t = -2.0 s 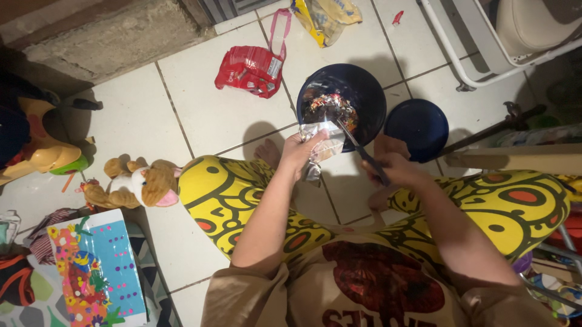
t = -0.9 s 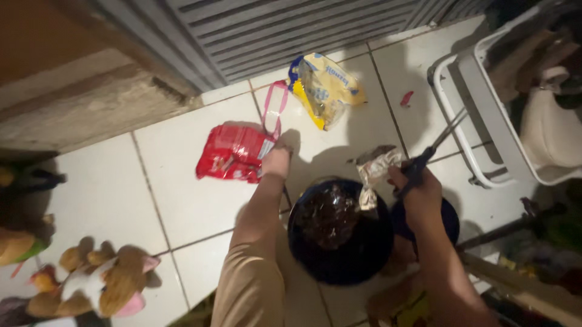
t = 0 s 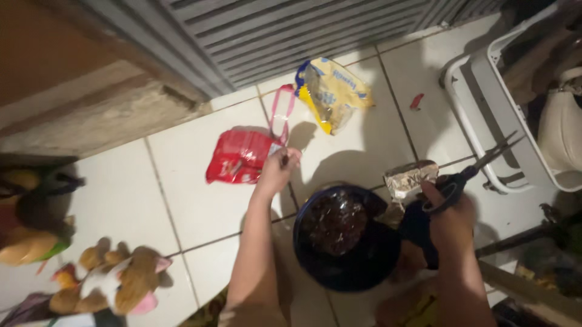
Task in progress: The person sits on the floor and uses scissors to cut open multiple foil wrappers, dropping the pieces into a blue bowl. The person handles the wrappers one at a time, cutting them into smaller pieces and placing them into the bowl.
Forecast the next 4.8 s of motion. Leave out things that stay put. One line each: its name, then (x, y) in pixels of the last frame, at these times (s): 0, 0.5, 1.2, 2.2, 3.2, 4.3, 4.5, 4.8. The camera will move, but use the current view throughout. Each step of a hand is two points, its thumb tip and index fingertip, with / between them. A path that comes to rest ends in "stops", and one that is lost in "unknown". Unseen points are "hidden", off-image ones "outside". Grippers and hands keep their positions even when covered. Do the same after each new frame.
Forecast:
dark blue-handled scissors: (465, 176) (398, 162) (440, 182) (422, 157) (381, 179) (363, 184) (364, 179) (371, 181)
silver foil wrapper: (408, 181) (358, 185) (384, 199) (385, 177) (342, 169) (338, 161) (335, 160) (335, 164)
left hand: (295, 159)/(298, 158) (286, 159)/(288, 159) (290, 158)/(294, 155) (331, 183)/(333, 183) (331, 179)/(330, 176) (330, 169)/(329, 173) stops
right hand: (428, 185)/(430, 185) (375, 181)/(381, 178) (405, 202)/(410, 195) (403, 175)/(406, 170) (378, 189)/(370, 200) (362, 196)/(356, 204) (363, 192)/(362, 208) (372, 191)/(372, 208)

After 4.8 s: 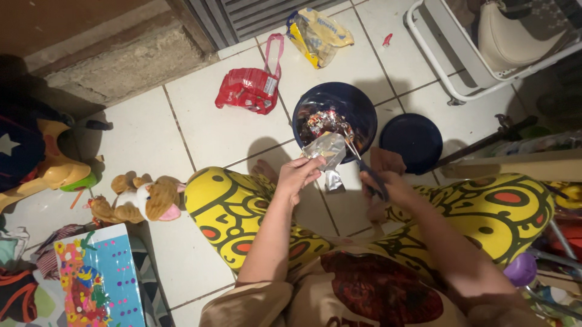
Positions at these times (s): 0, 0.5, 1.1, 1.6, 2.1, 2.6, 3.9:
dark blue-handled scissors: (362, 166) (360, 164) (368, 146) (371, 140) (365, 166) stops
silver foil wrapper: (326, 152) (329, 155) (338, 162) (333, 151) (329, 144) stops
left hand: (320, 160)/(320, 163) (323, 162)/(322, 164) (327, 165)/(324, 162) (325, 160)/(321, 142) (319, 151)/(318, 131) stops
right hand: (364, 174)/(365, 193) (360, 176)/(369, 195) (352, 159)/(352, 155) (359, 153)/(355, 158) (367, 176)/(368, 195) (364, 172)/(368, 189) (365, 173)/(367, 189)

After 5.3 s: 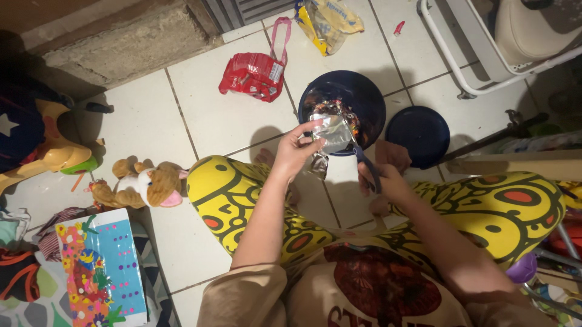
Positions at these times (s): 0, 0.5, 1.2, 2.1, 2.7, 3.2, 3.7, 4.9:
dark blue-handled scissors: (361, 157) (365, 156) (367, 157) (365, 156) (360, 154) (357, 154) (351, 156) (349, 143)
silver foil wrapper: (331, 134) (331, 136) (331, 134) (326, 132) (327, 131) (327, 131) (324, 129) (324, 121)
left hand: (323, 143)/(321, 123) (323, 147)/(321, 128) (322, 145)/(319, 126) (320, 141)/(315, 120) (324, 141)/(317, 121) (323, 141)/(316, 123) (322, 139)/(317, 125) (323, 129)/(317, 117)
right hand: (361, 165)/(361, 185) (364, 163)/(367, 183) (369, 164)/(365, 182) (366, 161)/(360, 180) (358, 164)/(360, 183) (356, 164)/(359, 184) (352, 162)/(347, 184) (347, 153)/(348, 172)

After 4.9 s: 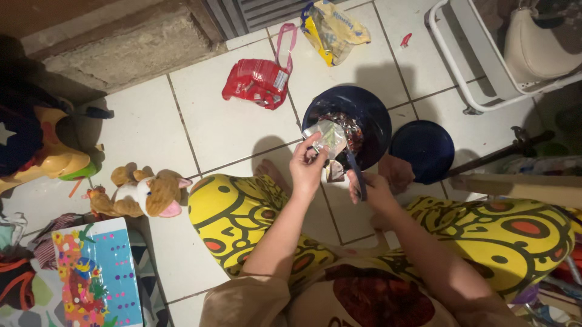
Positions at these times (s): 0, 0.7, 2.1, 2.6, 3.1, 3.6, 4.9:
dark blue-handled scissors: (353, 163) (355, 164) (361, 166) (363, 169) (362, 165) (362, 169) (369, 155)
silver foil wrapper: (327, 140) (331, 141) (335, 151) (333, 152) (334, 152) (334, 152) (339, 167)
left hand: (326, 149)/(320, 135) (331, 153)/(324, 137) (330, 159)/(329, 139) (328, 159)/(328, 140) (329, 158)/(330, 141) (330, 158)/(330, 141) (336, 161)/(328, 140)
right hand: (350, 173)/(351, 192) (356, 172)/(352, 187) (361, 173)/(363, 194) (363, 174)/(362, 194) (364, 174)/(368, 195) (361, 177)/(364, 195) (358, 176)/(356, 177)

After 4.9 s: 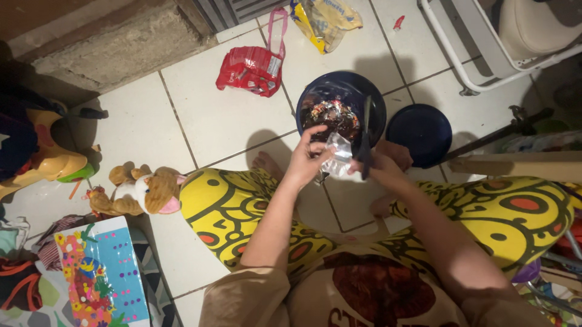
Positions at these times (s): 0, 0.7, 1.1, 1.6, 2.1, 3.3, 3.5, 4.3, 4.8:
dark blue-handled scissors: (366, 143) (360, 147) (362, 161) (358, 161) (365, 160) (369, 158) (372, 161) (375, 160) (364, 161)
silver foil wrapper: (336, 156) (325, 135) (333, 143) (333, 145) (333, 148) (334, 151) (335, 151) (334, 151) (331, 147)
left hand: (333, 150)/(324, 129) (314, 138)/(314, 136) (319, 143)/(322, 149) (320, 144)/(322, 151) (320, 148)/(321, 154) (322, 152)/(321, 156) (322, 152)/(321, 156) (321, 151)/(321, 155) (321, 146)/(323, 152)
right hand: (356, 164)/(354, 166) (361, 159)/(355, 168) (365, 174)/(365, 185) (361, 176)/(358, 179) (370, 172)/(376, 188) (374, 173)/(381, 185) (377, 169)/(381, 185) (378, 169)/(383, 185) (366, 172)/(372, 188)

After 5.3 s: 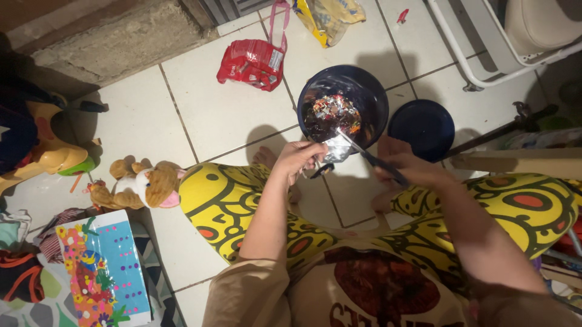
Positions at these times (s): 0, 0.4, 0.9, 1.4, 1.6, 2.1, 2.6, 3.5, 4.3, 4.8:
dark blue-handled scissors: (368, 157) (372, 154) (370, 155) (367, 153) (362, 153) (361, 150) (355, 152) (356, 154) (360, 156) (369, 147)
silver foil wrapper: (336, 149) (337, 151) (338, 151) (333, 136) (333, 136) (331, 135) (331, 132) (332, 133) (335, 141) (332, 140)
left hand: (325, 148)/(323, 154) (326, 149)/(326, 155) (326, 148)/(326, 154) (321, 135)/(322, 138) (320, 134)/(321, 136) (319, 133)/(321, 135) (320, 134)/(320, 133) (320, 133)/(321, 134) (325, 139)/(326, 146) (324, 139)/(326, 145)
right hand: (375, 170)/(380, 178) (383, 173)/(382, 170) (382, 171)/(380, 171) (367, 159)/(368, 180) (363, 160)/(364, 183) (360, 163)/(367, 181) (355, 162)/(354, 181) (356, 164)/(359, 182) (359, 166)/(369, 184) (365, 157)/(365, 170)

